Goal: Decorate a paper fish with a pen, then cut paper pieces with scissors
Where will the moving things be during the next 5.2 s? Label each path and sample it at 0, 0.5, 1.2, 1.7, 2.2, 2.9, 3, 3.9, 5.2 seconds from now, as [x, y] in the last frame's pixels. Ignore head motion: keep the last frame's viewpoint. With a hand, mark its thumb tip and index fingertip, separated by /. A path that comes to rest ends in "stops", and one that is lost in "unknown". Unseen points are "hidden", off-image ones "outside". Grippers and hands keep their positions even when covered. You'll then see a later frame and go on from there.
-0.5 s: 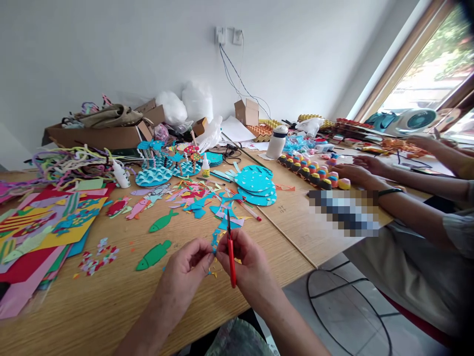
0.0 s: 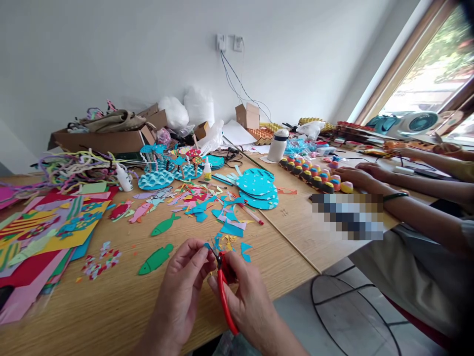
red-handled scissors: [222, 284] [220, 280] [224, 282] [226, 285] [227, 286] [233, 278] [237, 271] [229, 260] [227, 286]
small blue paper piece: [207, 246] [210, 248] [210, 250] [210, 253] [209, 252] [207, 251] [207, 251] [214, 260] [209, 257]
left hand: [212, 249]/[207, 247] [213, 251]/[208, 248] [214, 252]/[210, 251] [210, 251]/[207, 250] [211, 250]/[208, 250] [209, 252]/[207, 252] [209, 252]/[205, 252] [215, 261]/[216, 266] [211, 254]/[212, 259]
right hand: [210, 276]/[221, 281] [212, 275]/[221, 280] [213, 277]/[229, 289] [214, 280]/[232, 290] [216, 280]/[234, 289] [223, 279]/[236, 283] [223, 271]/[235, 275] [219, 261]/[222, 260] [218, 287]/[234, 295]

